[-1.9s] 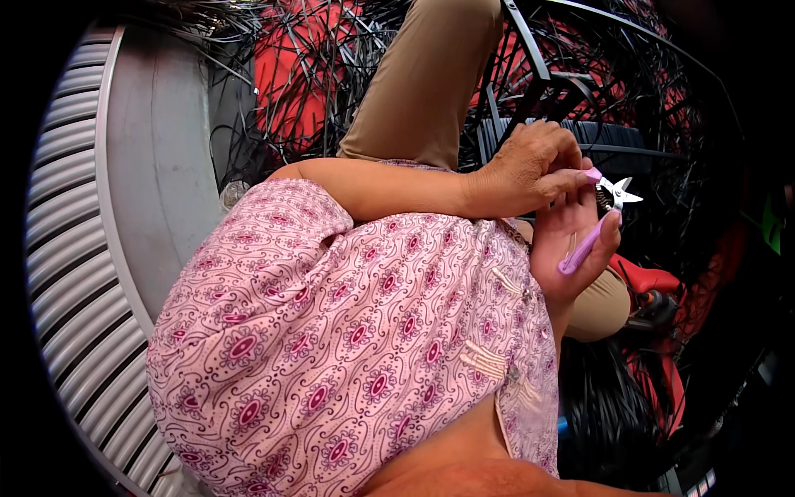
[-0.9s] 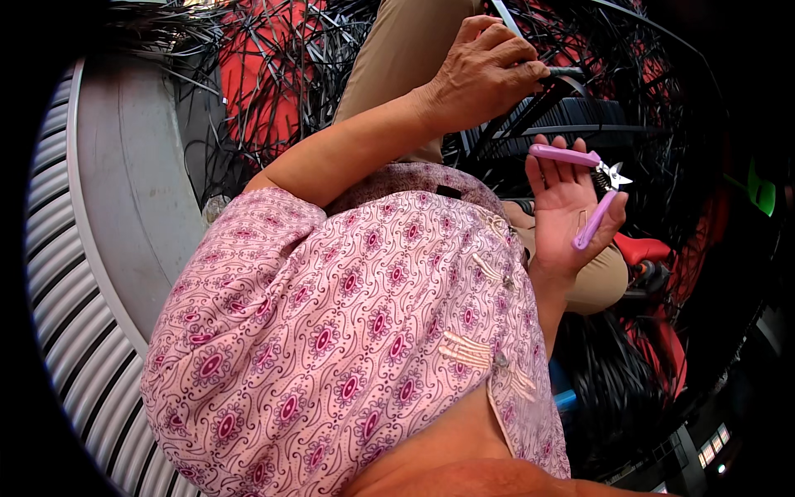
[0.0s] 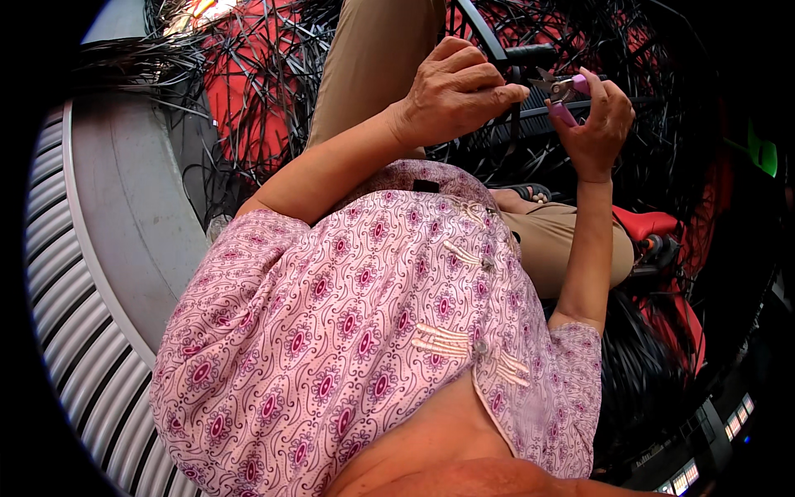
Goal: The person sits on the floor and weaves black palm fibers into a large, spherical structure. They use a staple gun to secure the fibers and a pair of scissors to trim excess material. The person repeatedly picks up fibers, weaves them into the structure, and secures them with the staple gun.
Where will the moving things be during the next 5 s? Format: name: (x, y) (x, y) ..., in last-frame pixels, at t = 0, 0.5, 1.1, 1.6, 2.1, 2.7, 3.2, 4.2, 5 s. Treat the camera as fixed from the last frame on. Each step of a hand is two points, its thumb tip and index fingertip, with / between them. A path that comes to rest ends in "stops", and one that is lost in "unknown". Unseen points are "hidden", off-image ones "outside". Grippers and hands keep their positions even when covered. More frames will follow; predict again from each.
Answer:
pink-handled snips: (562, 92) (545, 77) (567, 103) (674, 263) (650, 279) stops
partly woven black metal frame: (553, 93) (553, 93) (553, 93) (572, 94) (553, 107) (598, 125) (618, 146) (586, 121) (571, 64)
short black fiber offcut: (515, 109) (524, 108) (513, 152) (500, 110) (482, 121) (528, 137) (617, 339) hidden hidden
left hand: (504, 101)/(527, 95) (512, 98)/(534, 89) (498, 122)/(520, 115) (476, 81)/(484, 71) (439, 82)/(451, 75) (482, 55)/(484, 45) (542, 12)/(545, 1) (506, 84)/(520, 42) (521, 178)/(573, 141)
right hand: (552, 97)/(586, 71) (540, 78)/(567, 54) (556, 108)/(587, 78) (685, 242)/(677, 250) (677, 275)/(663, 283) (528, 176)/(499, 144) (664, 334)/(673, 320) (615, 383)/(621, 406) (607, 197)/(623, 189)

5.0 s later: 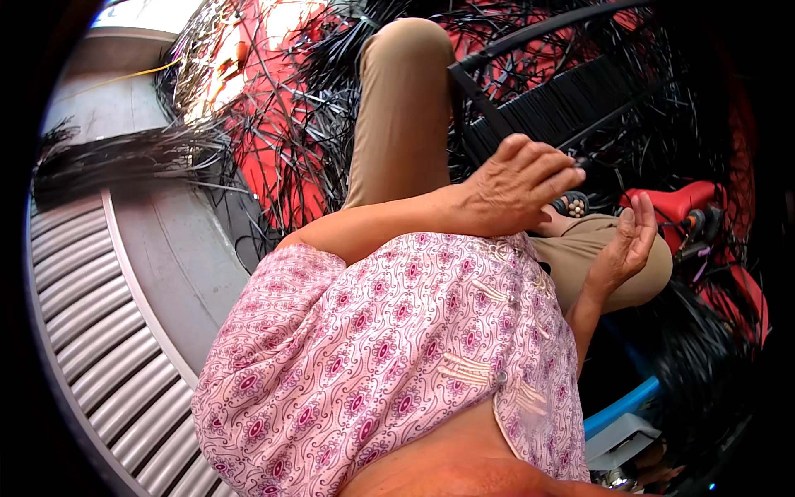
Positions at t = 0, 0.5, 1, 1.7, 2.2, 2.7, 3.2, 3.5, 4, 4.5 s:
partly woven black metal frame: (559, 112) (595, 149) (604, 152) (604, 134) (604, 138) (607, 150) (594, 144) (590, 143) (605, 138) (584, 149)
left hand: (546, 217)/(583, 175) (531, 171)/(532, 157) (364, 48)/(363, 49) (385, 53)/(375, 50) (389, 48)/(385, 46) (358, 34)/(361, 36) (296, 100)/(303, 102) (347, 87)/(348, 88) (404, 124)/(403, 119) (382, 162)/(380, 156)
right hand: (629, 211)/(643, 196) (619, 215)/(619, 192) (629, 261)/(633, 248) (628, 240)/(634, 242) (627, 248)/(635, 246) (628, 262)/(632, 260) (641, 239)/(640, 233) (640, 234)/(640, 227) (638, 230)/(638, 222) (629, 224)/(630, 215)

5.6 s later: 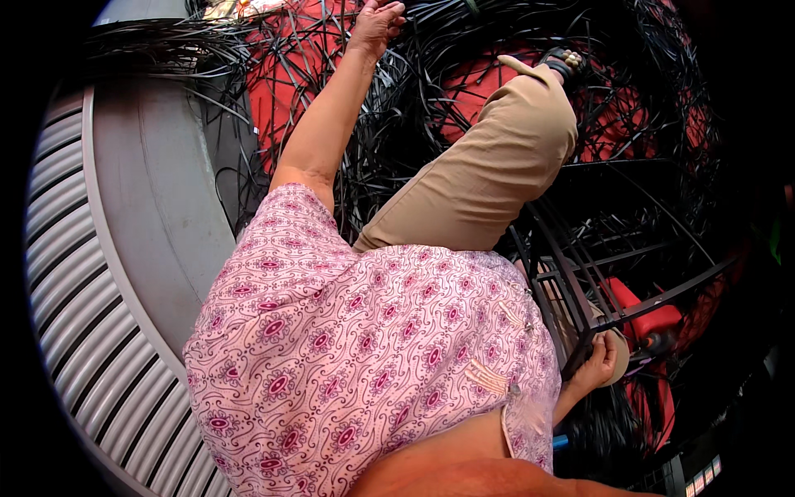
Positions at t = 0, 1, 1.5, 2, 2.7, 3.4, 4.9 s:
partly woven black metal frame: (609, 255) (608, 217) (608, 217) (608, 217) (608, 217) (608, 217) (638, 226)
long black fiber strip: (404, 15) (576, 196) (634, 321) (657, 260) (560, 200) (579, 231) (666, 192)
right hand: (602, 337)/(608, 330) (717, 202)/(755, 145) (690, 356)/(700, 333) (656, 305)/(661, 282) (558, 294)/(553, 284) (582, 261)/(575, 250) (651, 286)/(673, 278)

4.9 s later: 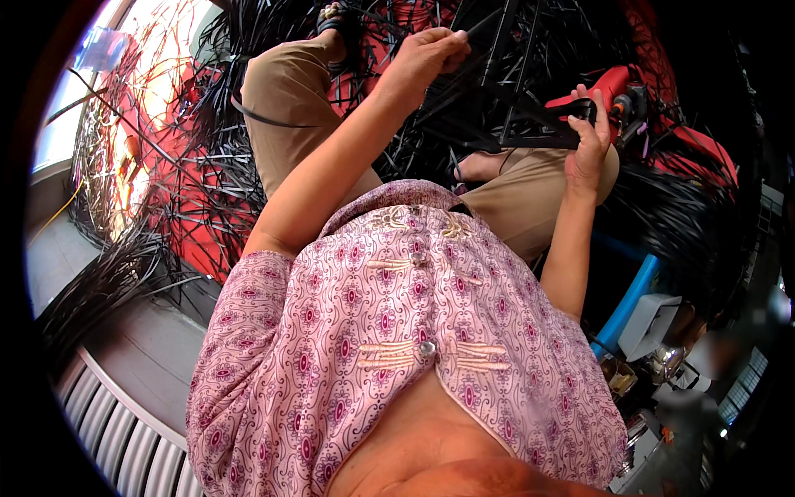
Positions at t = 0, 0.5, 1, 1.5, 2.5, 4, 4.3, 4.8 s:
partly woven black metal frame: (503, 81) (521, 70) (521, 70) (523, 85) (500, 73) (491, 73) (497, 73) (518, 60)
long black fiber strip: (478, 27) (476, 23) (443, 51) (468, 74) (484, 62) (483, 62) (490, 61) (463, 64)
gray pneumatic staple gun: (631, 107) (631, 107) (625, 108) (670, 131) (580, 79) (570, 71) (582, 69) (662, 102)
left hand: (463, 32)/(467, 47) (453, 23)/(455, 24) (428, 46)/(423, 51) (461, 69)/(452, 75) (474, 57)/(460, 61) (475, 58)/(461, 62) (484, 58)/(468, 63) (464, 62)/(456, 68)
right hand: (575, 116)/(593, 89) (617, 107)/(628, 103) (616, 92)/(622, 105) (680, 119)/(678, 119) (591, 116)/(589, 112) (583, 113)/(581, 103) (600, 103)/(593, 90) (668, 102)/(668, 94)

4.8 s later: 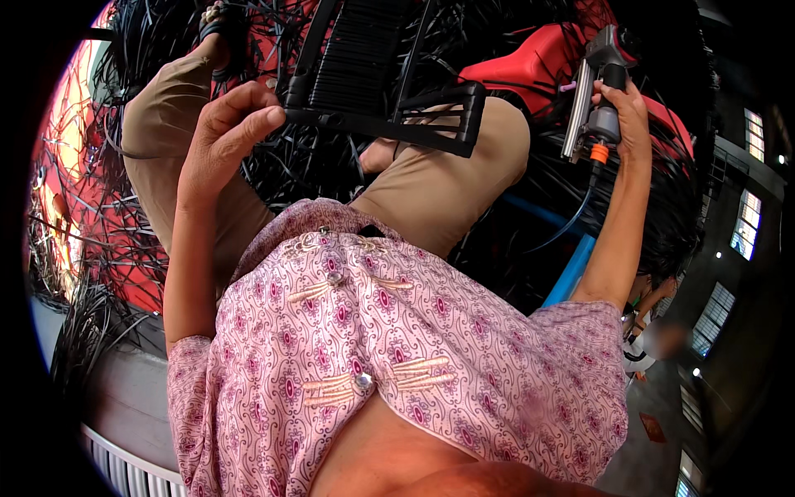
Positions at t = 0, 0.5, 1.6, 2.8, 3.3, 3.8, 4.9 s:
partly woven black metal frame: (373, 68) (369, 91) outside outside outside outside (330, 33)
long black fiber strip: (283, 109) (270, 156) (274, 24) (324, 6) (317, 2) (305, 22) (332, 87)
gray pneumatic staple gun: (599, 84) (594, 85) (540, 81) stops
left hand: (280, 110)/(277, 115) (257, 163)/(263, 162) (271, 35)/(273, 17) (332, 22)/(334, 17) (322, 16)/(323, 17) (313, 41)/(313, 33) (326, 84)/(346, 103)
right hand: (607, 88)/(608, 75) (575, 70)/(599, 73) outside unknown

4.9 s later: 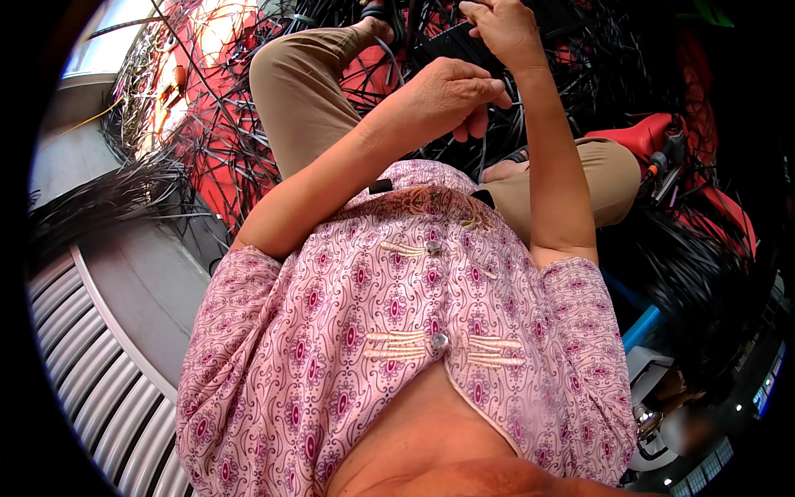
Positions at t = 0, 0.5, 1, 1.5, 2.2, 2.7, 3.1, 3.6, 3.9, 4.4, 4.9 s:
partly woven black metal frame: (497, 43) (512, 58) (494, 35) (492, 32) (468, 52) (466, 56) (478, 52) (493, 11) (499, 13) (492, 26) (488, 19)
long black fiber strip: (503, 89) (437, 81) (496, 7) outside (496, 4) outside outside outside outside (425, 1) (412, 1)
left hand: (502, 84)/(509, 109) (538, 22)/(537, 52) outside outside (487, 34)/(478, 31) (489, 39)/(476, 35) (496, 31)/(484, 29) (483, 4)/outside (501, 11)/(497, 12) (485, 9)/(463, 6) (473, 17)/(458, 8)
right hand: (468, 8)/outside (522, 25)/(500, 17) (481, 20)/(467, 12) outside/(476, 6) outside/(493, 2) outside/(486, 0) outside outside outside (509, 18)/(495, 10) (482, 40)/(482, 26)

